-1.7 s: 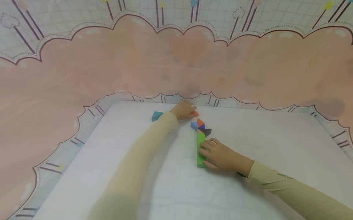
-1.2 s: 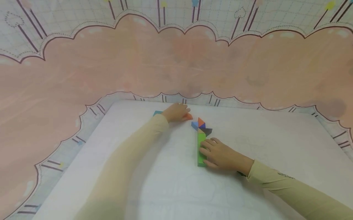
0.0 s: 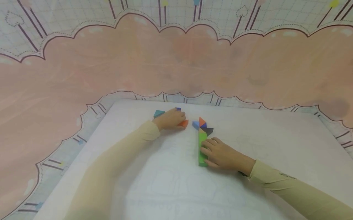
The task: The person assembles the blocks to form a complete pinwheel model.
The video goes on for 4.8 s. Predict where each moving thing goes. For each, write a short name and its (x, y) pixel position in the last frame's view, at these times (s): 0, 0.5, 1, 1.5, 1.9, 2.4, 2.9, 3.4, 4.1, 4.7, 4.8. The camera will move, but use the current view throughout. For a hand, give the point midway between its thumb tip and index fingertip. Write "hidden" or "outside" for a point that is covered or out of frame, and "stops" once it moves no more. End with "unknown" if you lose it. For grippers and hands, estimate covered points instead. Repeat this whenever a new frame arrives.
orange triangular block: (184, 123) (186, 128) (186, 129) (187, 130) (186, 131) (185, 128) (187, 130) (187, 127) (190, 129) (193, 127) (193, 127)

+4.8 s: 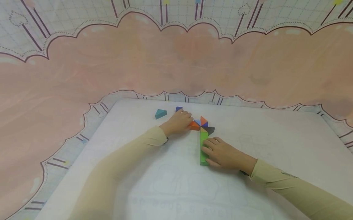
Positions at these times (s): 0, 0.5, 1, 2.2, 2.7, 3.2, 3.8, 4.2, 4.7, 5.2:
small dark blue triangular block: (179, 109) (179, 109) (179, 109) (179, 110) (180, 110) (178, 118) (181, 130) (187, 133) stops
left hand: (188, 124) (188, 125) (188, 125) (175, 109) (175, 108) (174, 117) (176, 130) (182, 133) (185, 131) (170, 118)

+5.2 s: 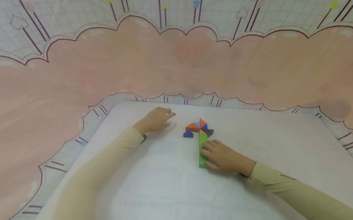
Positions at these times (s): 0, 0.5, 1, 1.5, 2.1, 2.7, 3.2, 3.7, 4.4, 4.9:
teal triangular block: (160, 116) (160, 115) (161, 117) (163, 124) (175, 138) (187, 147) (190, 145) (191, 145) (193, 141) (194, 138)
left hand: (169, 120) (155, 115) (156, 117) (158, 123) (170, 137) (184, 143) (186, 139) (189, 146) (187, 142) (188, 138)

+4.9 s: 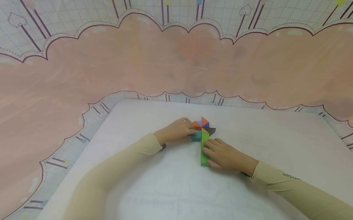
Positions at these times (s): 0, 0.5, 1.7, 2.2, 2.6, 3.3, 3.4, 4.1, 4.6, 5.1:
small dark blue triangular block: (190, 133) (190, 133) (190, 133) (190, 132) (190, 131) (190, 131) (190, 131) (191, 131) (182, 130) hidden
left hand: (189, 137) (190, 135) (189, 133) (189, 133) (188, 131) (186, 131) (187, 131) (187, 130) (178, 129) (188, 134)

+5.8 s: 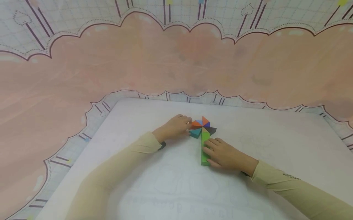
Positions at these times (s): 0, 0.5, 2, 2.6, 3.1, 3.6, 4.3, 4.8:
small dark blue triangular block: hidden hidden hidden hidden hidden (182, 127) (186, 131) (193, 131)
left hand: (187, 131) (196, 132) (193, 131) (194, 131) (194, 131) (181, 127) (182, 130) (189, 129)

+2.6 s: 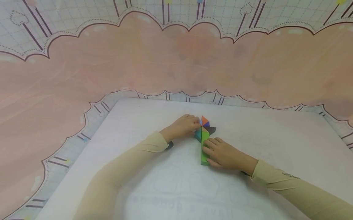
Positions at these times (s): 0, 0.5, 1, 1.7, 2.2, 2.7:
small dark blue triangular block: hidden hidden (181, 127) (186, 130) (193, 131) (194, 130)
left hand: (193, 131) (193, 131) (180, 127) (181, 130) (189, 129) (191, 130)

